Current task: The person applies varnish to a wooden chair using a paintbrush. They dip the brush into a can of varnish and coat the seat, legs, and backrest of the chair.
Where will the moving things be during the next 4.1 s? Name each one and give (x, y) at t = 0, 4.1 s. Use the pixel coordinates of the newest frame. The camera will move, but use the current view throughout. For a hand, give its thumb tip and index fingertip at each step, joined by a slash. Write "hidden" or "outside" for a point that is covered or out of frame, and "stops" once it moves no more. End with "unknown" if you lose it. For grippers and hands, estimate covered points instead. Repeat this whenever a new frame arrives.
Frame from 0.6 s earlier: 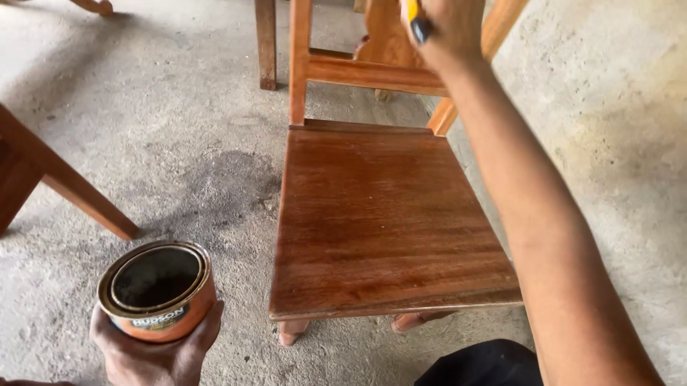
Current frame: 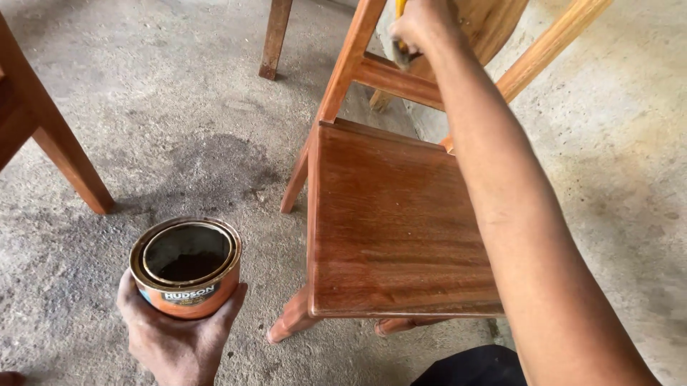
yellow-handled paintbrush: (401, 27) (575, 324)
right hand: (397, 28)/(406, 18) (555, 313)/(556, 316)

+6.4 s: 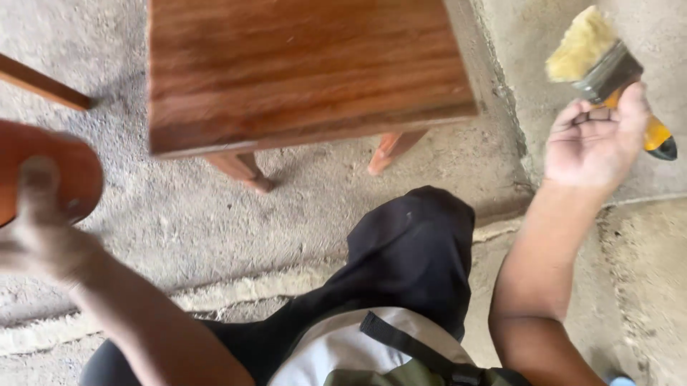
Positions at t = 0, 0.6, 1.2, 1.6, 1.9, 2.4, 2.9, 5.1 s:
orange varnish can: (38, 175) (123, 174) (209, 225) (217, 220) (225, 225) (241, 215) (256, 218) outside
yellow-handled paintbrush: (614, 86) (340, 147) (168, 237) (196, 233) (234, 217) (233, 253) (252, 205) (400, 173)
left hand: (50, 177)/(17, 179) (169, 192)/(80, 173) (236, 247)/(178, 200) (240, 246)/(189, 195) (248, 244)/(198, 191) (258, 241)/(210, 189) (265, 247)/(222, 193) (36, 241)/outside
right hand: (636, 92)/(617, 92) (332, 142)/(348, 134) (160, 245)/(168, 234) (180, 238)/(194, 231) (229, 226)/(231, 219) (225, 253)/(228, 242) (245, 209)/(255, 211) (395, 171)/(405, 173)

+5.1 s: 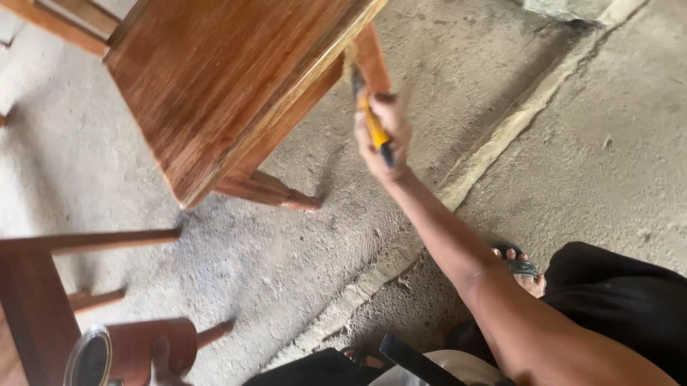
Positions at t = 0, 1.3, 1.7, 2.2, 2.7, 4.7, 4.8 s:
orange varnish can: (131, 352) (126, 357) (120, 356) (120, 350) (116, 359) hidden hidden
yellow-handled paintbrush: (368, 110) (285, 213) (281, 214) (279, 208) (307, 219) (393, 91) (386, 98)
left hand: (167, 355)/(100, 385) (164, 348)/(83, 380) (162, 345)/(79, 376) (162, 345)/(82, 373) (153, 349)/(66, 384) unknown
right hand: (362, 113)/(371, 107) (283, 219)/(271, 212) (286, 213)/(270, 209) (284, 215)/(270, 208) (314, 225)/(304, 217) (403, 94)/(401, 98) (394, 99)/(393, 102)

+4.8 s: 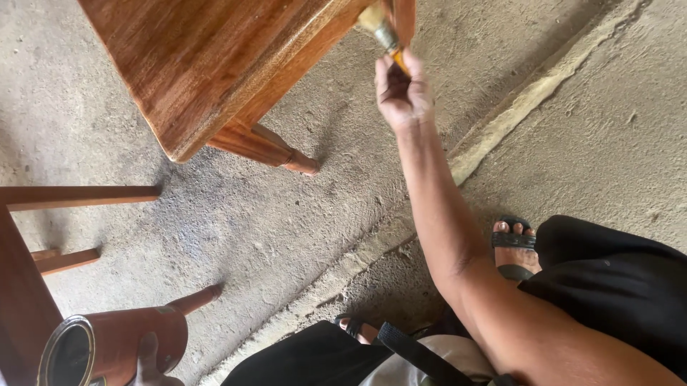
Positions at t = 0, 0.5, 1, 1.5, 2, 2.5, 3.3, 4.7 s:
orange varnish can: hidden (114, 352) (119, 346) (119, 341) (118, 337) (107, 326) (104, 341) (69, 369)
yellow-handled paintbrush: (393, 45) (303, 126) (317, 132) (307, 111) (328, 156) (310, 177) (292, 189) (166, 169)
right hand: (404, 47)/(401, 50) (299, 124)/(302, 126) (317, 128)/(317, 130) (300, 107)/(298, 108) (322, 154)/(325, 154) (310, 180)/(308, 178) (292, 186)/(293, 185) (165, 157)/(162, 156)

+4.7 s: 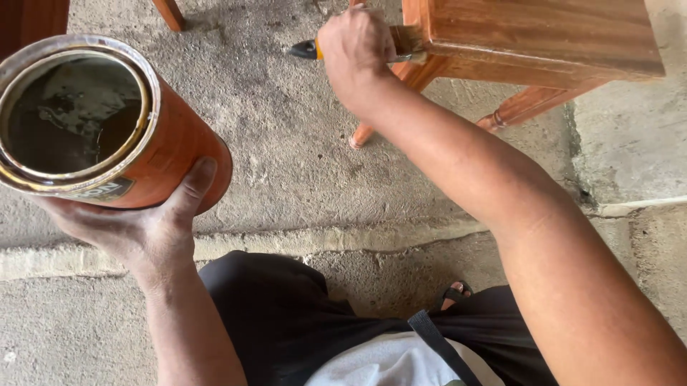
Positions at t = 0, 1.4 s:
yellow-handled paintbrush: (360, 46) (347, 113)
left hand: (205, 184)/(41, 168) (204, 188)/(54, 160)
right hand: (375, 40)/(375, 36) (346, 108)/(350, 101)

